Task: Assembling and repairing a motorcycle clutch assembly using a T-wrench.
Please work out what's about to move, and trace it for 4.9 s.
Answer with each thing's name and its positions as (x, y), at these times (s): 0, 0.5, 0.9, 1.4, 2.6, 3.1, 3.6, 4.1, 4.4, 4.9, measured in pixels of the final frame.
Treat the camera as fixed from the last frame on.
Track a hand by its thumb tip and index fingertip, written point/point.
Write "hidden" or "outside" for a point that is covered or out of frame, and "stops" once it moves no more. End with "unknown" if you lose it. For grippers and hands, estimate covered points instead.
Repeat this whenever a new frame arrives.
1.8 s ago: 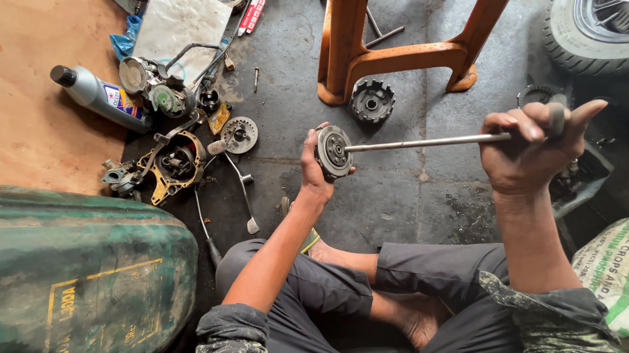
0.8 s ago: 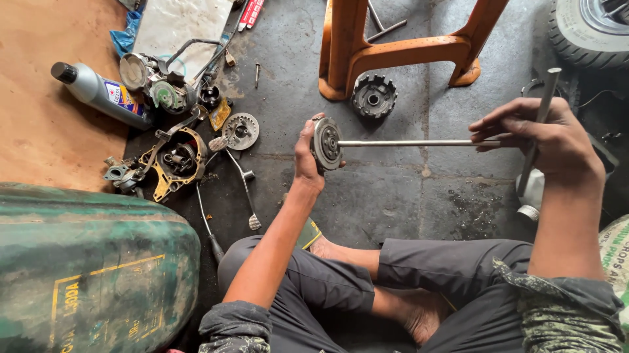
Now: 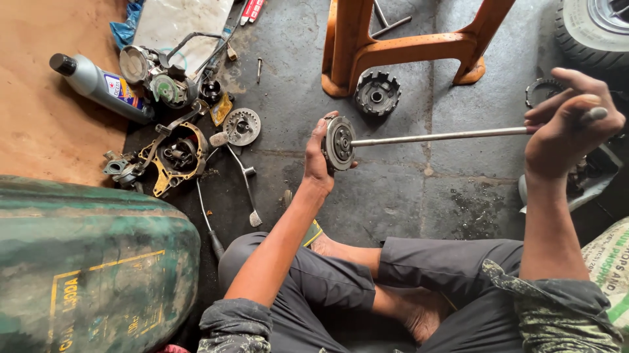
long steel T-wrench with red collar: (462, 135) (468, 133) (465, 124) (462, 121) (507, 166) (486, 156) (475, 136) (472, 139) (468, 145) (455, 160)
left hand: (321, 122)/(337, 112) (325, 124)/(343, 114) (323, 123)/(340, 112) (322, 124)/(338, 114) (328, 123)/(352, 121) (327, 125)/(353, 119) (324, 127)/(342, 111) stops
right hand: (581, 99)/(551, 81) (611, 127)/(601, 81) (626, 133)/outside (624, 106)/(586, 71) outside outside/(610, 180) (618, 110)/(592, 140) (619, 111)/(596, 134) (612, 138)/(594, 167) (577, 191)/(554, 205)

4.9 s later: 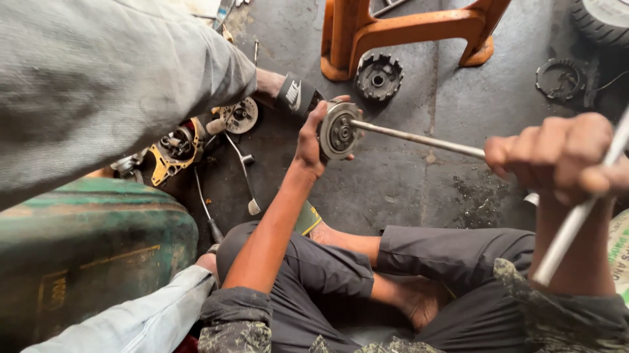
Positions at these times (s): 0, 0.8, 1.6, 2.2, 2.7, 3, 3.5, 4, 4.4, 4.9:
round metal clutch plate assembly: (340, 130) (330, 128) (352, 137) (350, 134) (351, 136) (335, 130) (343, 136) (352, 140) (346, 137) (338, 132)
long steel T-wrench with red collar: (464, 150) (454, 121) (484, 117) (481, 121) (484, 140) (454, 140) (468, 123) (482, 112) (475, 110) (455, 124)
left hand: (320, 105)/(348, 99) (313, 109)/(326, 95) (329, 120)/(347, 107) (328, 117)/(346, 102) (334, 118)/(349, 102) (320, 114)/(332, 95) (325, 118)/(340, 103) (332, 120)/(349, 108) (328, 119)/(343, 106) (317, 115)/(334, 98)
right hand: (594, 182)/(569, 197) (539, 84)/(520, 81) outside outside (604, 129)/(578, 133) (526, 144)/(492, 111) (591, 80)/(570, 75) outside outside/(616, 70) (588, 110)/(561, 109)

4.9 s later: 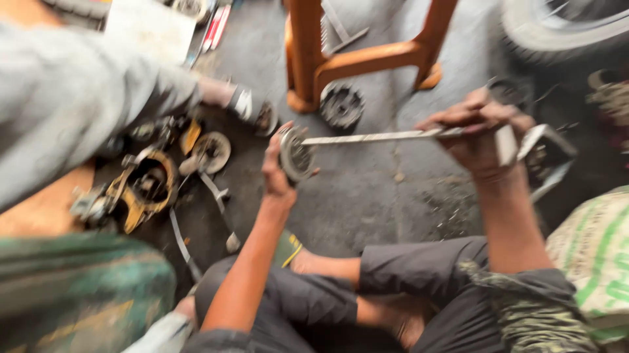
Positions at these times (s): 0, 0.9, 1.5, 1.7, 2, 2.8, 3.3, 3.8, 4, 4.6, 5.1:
round metal clutch plate assembly: (296, 154) (299, 163) (306, 160) (305, 160) (309, 163) (309, 160) (310, 163) (315, 166) (320, 166) stops
long steel T-wrench with red collar: (401, 135) (406, 133) (395, 117) (395, 116) (400, 128) (410, 142) (416, 193) stops
left hand: (273, 140)/(289, 122) (280, 144)/(293, 131) (284, 143)/(299, 132) (283, 143)/(299, 132) (285, 145)/(302, 135) (287, 144)/(303, 129) (290, 146)/(304, 132) (297, 150)/(311, 136) (303, 150)/(316, 135) stops
right hand: (506, 113)/(484, 114) (499, 85)/(479, 75) (531, 105)/(510, 62) (528, 97)/(494, 63) (527, 88)/(491, 82) (381, 141)/(386, 146) (362, 155)/(375, 144) (332, 159)/(330, 158) (333, 157)/(332, 162) stops

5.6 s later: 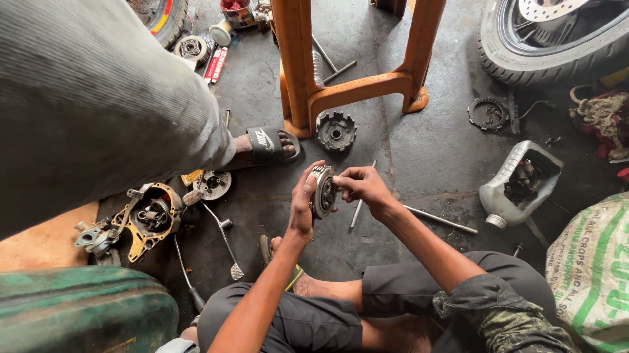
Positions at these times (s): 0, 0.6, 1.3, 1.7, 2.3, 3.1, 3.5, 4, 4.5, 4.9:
round metal clutch plate assembly: (323, 190) (322, 191) (322, 190) (323, 191) (323, 190) (332, 188) (334, 185) (346, 190) (358, 184) (367, 154)
left hand: (311, 176)/(323, 163) (310, 176)/(321, 162) (308, 178)/(319, 162) (310, 178)/(320, 162) (310, 176)/(319, 159) (321, 170)/(329, 158) (322, 171)/(330, 157) (333, 177)/(340, 161) (348, 168)/(354, 156) (354, 136)/(359, 133)
right hand: (335, 182)/(338, 185) (334, 181)/(336, 184) (333, 182)/(334, 185) (334, 183)/(334, 180) (334, 181)/(333, 178) (342, 176)/(343, 173) (344, 174)/(344, 174) (399, 137)/(398, 126) (505, 83)/(473, 91) (485, 78)/(482, 80)

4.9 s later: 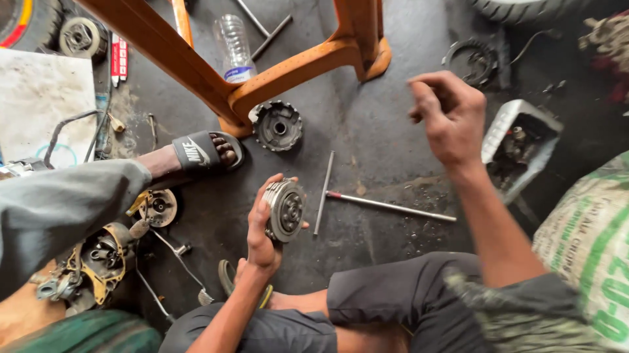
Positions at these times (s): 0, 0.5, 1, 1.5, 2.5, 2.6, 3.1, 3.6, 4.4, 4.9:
round metal clutch plate assembly: (286, 210) (272, 157) (282, 154) (282, 156) (268, 143) (268, 139) (288, 140) (289, 176) outside hidden
left hand: (262, 204)/(279, 175) (254, 146)/(273, 136) (270, 144)/(287, 138) (272, 148)/(287, 138) (254, 134)/(279, 129) (251, 129)/(278, 125) (279, 133)/(295, 121) (268, 180)/(280, 158) unknown
right hand: (408, 101)/(406, 99) (378, 197)/(377, 161) (388, 208)/(387, 174) (387, 210)/(387, 174) (390, 214)/(391, 180) (400, 217)/(396, 186) (400, 223)/(397, 191) (393, 234)/(392, 199) outside unknown

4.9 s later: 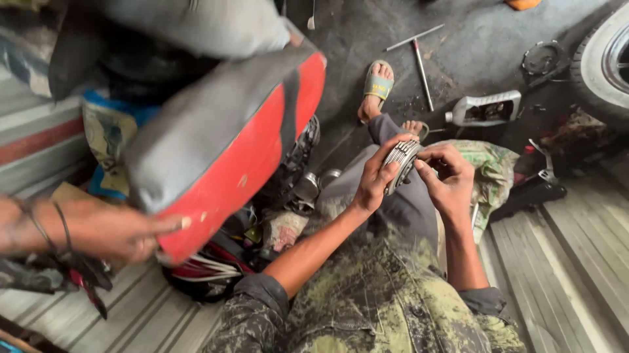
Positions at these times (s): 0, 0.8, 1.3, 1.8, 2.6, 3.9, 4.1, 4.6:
round metal clutch plate assembly: (402, 164) (415, 183) (371, 163) (320, 136) (330, 181) (486, 220) (491, 206) (456, 189)
left hand: (394, 165)/(410, 139) (408, 190)/(420, 160) (353, 164)/(377, 130) (287, 131)/(328, 97) (291, 169)/(358, 128) (464, 192)/(498, 176) (457, 168)/(477, 169) (386, 178)/(377, 168)
right hand: (418, 164)/(422, 158) (435, 192)/(436, 189) (390, 163)/(395, 156) (347, 139)/(351, 132) (367, 185)/(376, 180) (477, 233)/(513, 178) (479, 220)/(505, 175) (452, 192)/(469, 178)

